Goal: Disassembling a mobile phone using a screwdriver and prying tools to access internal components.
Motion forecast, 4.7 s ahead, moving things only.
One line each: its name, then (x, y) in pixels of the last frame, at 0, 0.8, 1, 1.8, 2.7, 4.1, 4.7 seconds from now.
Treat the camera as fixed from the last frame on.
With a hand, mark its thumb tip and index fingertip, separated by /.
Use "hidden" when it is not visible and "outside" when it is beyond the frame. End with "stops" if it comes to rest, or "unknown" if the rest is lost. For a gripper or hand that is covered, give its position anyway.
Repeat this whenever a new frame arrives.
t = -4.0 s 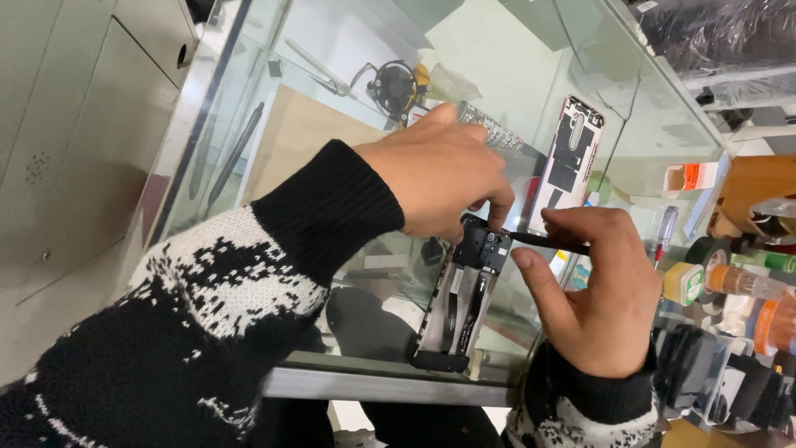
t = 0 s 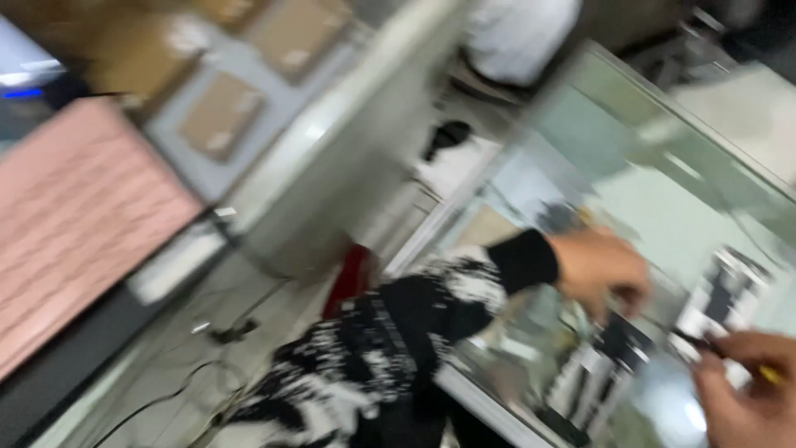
black precision screwdriver with yellow end: (711, 347) (689, 355) (686, 355) (682, 353) (670, 348) (679, 346) (681, 351)
left hand: (595, 318)/(626, 313) (607, 343)/(622, 326) (606, 340)/(620, 325) (609, 339)/(621, 324) (605, 331)/(609, 319) (600, 349)/(612, 323) (600, 350)/(614, 323)
right hand: (706, 355)/(724, 347) (683, 351)/(706, 356) (678, 350)/(701, 356) (662, 336)/(678, 352) (654, 336)/(659, 337) (667, 337)/(669, 317) (671, 343)/(674, 328)

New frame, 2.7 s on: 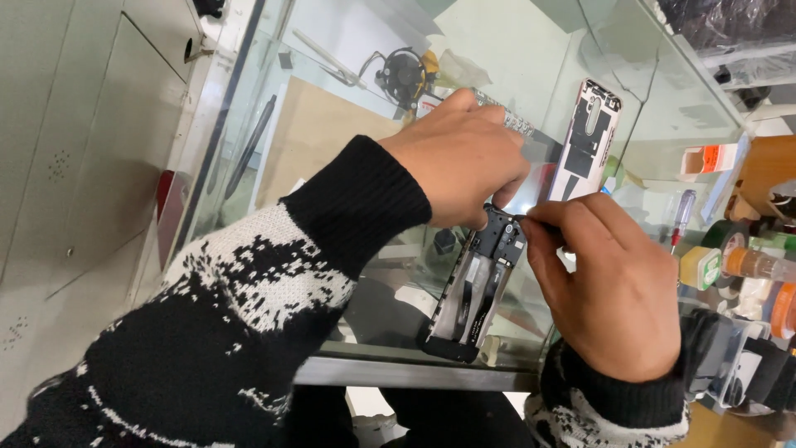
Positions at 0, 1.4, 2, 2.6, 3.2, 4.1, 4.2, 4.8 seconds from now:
black precision screwdriver with yellow end: (552, 230) (562, 227) (564, 229) (575, 231) stops
opened phone body: (475, 285) (473, 290) (475, 288) (477, 290) (474, 291) (469, 290) (470, 289) (498, 278)
left hand: (478, 224)/(480, 209) (477, 249)/(484, 214) (478, 251)/(487, 214) (482, 256)/(491, 215) (480, 252)/(502, 218) (480, 250)/(496, 219) (481, 249)/(496, 218) (492, 243)/(494, 207)
right hand: (533, 221)/(539, 220) (548, 218)/(547, 193) (552, 223)/(553, 204) (556, 222)/(558, 203) (559, 232)/(558, 205) (562, 220)/(565, 199) (562, 232)/(558, 199) (562, 229)/(581, 195)

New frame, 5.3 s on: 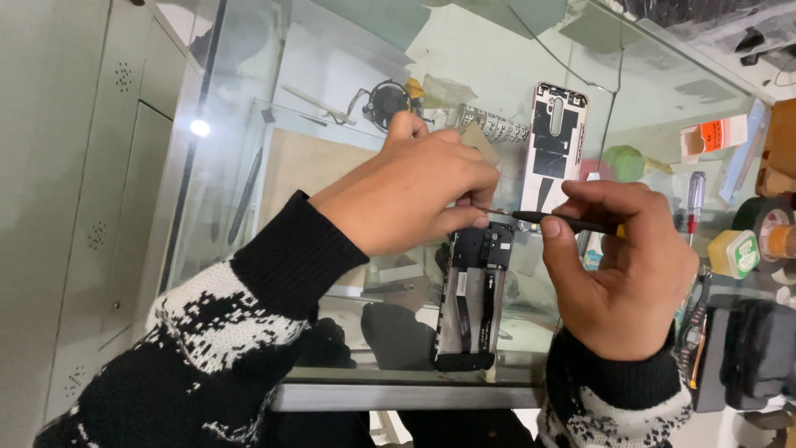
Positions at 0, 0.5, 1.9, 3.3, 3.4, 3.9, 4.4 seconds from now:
black precision screwdriver with yellow end: (553, 220) (565, 202) (532, 242) (505, 242) (519, 244) (517, 246) (513, 248)
left hand: (489, 226)/(462, 225) (464, 173)/(447, 168) (456, 267)/(469, 232) (442, 247)/(450, 238) (441, 257)/(451, 238) (449, 252)/(449, 239) (447, 250)/(457, 240)
right hand: (555, 214)/(579, 189) (567, 189)/(592, 161) (512, 237)/(533, 235) (474, 259)/(506, 225) (494, 240)/(524, 227) (500, 240)/(502, 233) (503, 249)/(497, 221)

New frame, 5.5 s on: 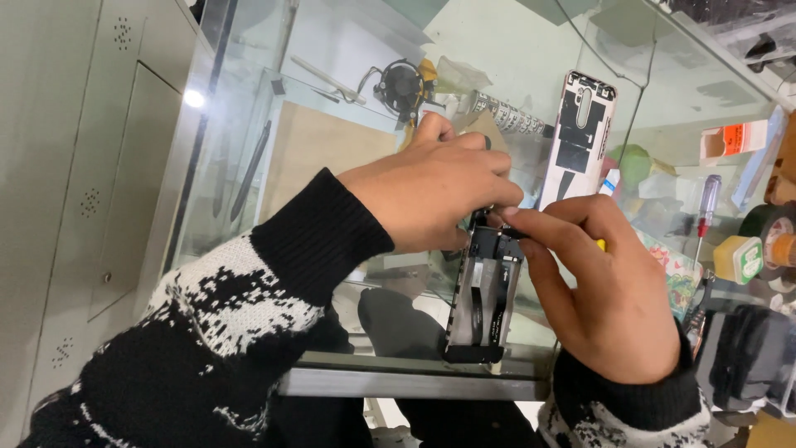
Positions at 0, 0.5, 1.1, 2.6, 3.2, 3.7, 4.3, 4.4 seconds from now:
black precision screwdriver with yellow end: (542, 240) (539, 239) (540, 237) (566, 225) (585, 219) (559, 191) (615, 250) (613, 253)
left hand: (455, 232)/(476, 227) (462, 222)/(479, 235) (474, 232)/(481, 232) (456, 180)/(473, 216) (495, 222)/(482, 222) (474, 191)/(461, 183) (509, 276)/(544, 224) (504, 267)/(531, 227)
right hand: (540, 241)/(516, 211) (535, 243)/(522, 209) (544, 245)/(527, 209) (548, 234)/(560, 186) (574, 223)/(595, 183) (556, 195)/(572, 195) (618, 254)/(626, 258) (612, 255)/(616, 258)

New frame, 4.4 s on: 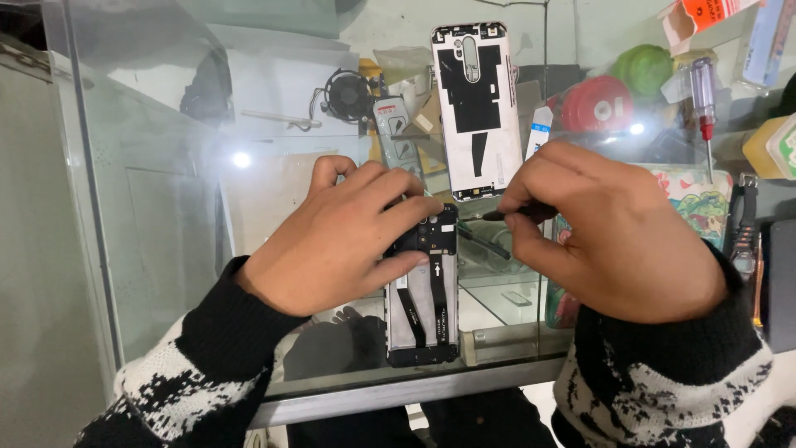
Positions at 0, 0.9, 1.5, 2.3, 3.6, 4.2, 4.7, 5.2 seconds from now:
black precision screwdriver with yellow end: (520, 214) (497, 224) (505, 221) (497, 224) hidden (508, 227) stops
left hand: (422, 259)/(433, 211) (381, 197)/(395, 143) (288, 159)/(317, 104) (437, 262)/(423, 208) (477, 227)/(463, 224) (430, 260)/(403, 228) stops
right hand: (521, 216)/(522, 219) (485, 237)/(502, 216) (491, 231)/(511, 209) (484, 226)/(486, 207) (491, 216)/(518, 241) (478, 220)/(510, 238) (488, 231)/(512, 218) (475, 221)/(492, 218)

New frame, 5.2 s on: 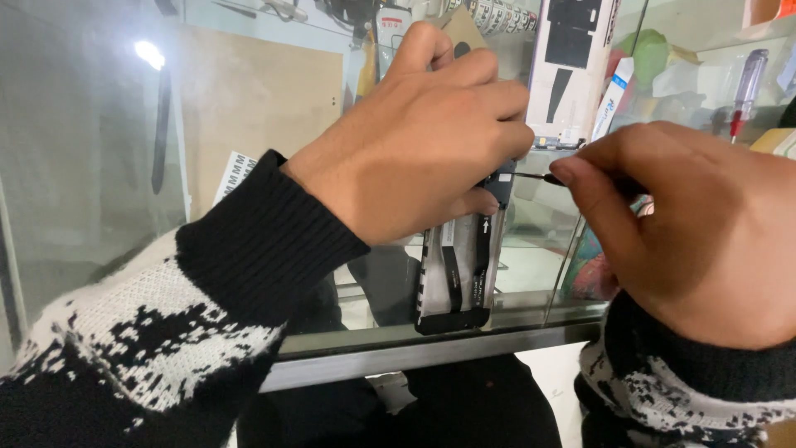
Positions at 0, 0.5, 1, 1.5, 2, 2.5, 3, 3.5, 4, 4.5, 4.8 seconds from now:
black precision screwdriver with yellow end: (597, 183) (583, 186) (583, 198) (581, 195) (596, 187) (598, 179) (625, 176) (645, 166) (674, 156) (703, 126) (652, 137)
opened phone body: (463, 246) (463, 247) (459, 249) (461, 250) (460, 251) (464, 250) (461, 248) (463, 255) (475, 247) (478, 235) (467, 218)
black motherboard cover plate: (500, 183) (500, 183) (500, 183) (500, 183) (500, 183) (500, 183) (500, 183) (508, 197) (510, 178) (511, 156) (487, 130)
left hand: (487, 207)/(471, 171) (485, 203)/(471, 172) (488, 210)/(483, 165) (487, 206)/(480, 165) (489, 215)/(488, 170) (484, 217)/(495, 162) (492, 221)/(508, 157) (490, 201)/(537, 157) (478, 166)/(558, 145) (480, 186)/(571, 93) (477, 170)/(541, 75)
right hand: (562, 175)/(571, 176) (574, 228)/(555, 151) (577, 217)/(558, 168) (595, 204)/(566, 165) (584, 208)/(585, 137) (584, 210)/(576, 148) (606, 188)/(622, 124) (618, 175)/(648, 108) (650, 162)/(685, 99) (678, 126)/(761, 59) (640, 137)/(681, 80)

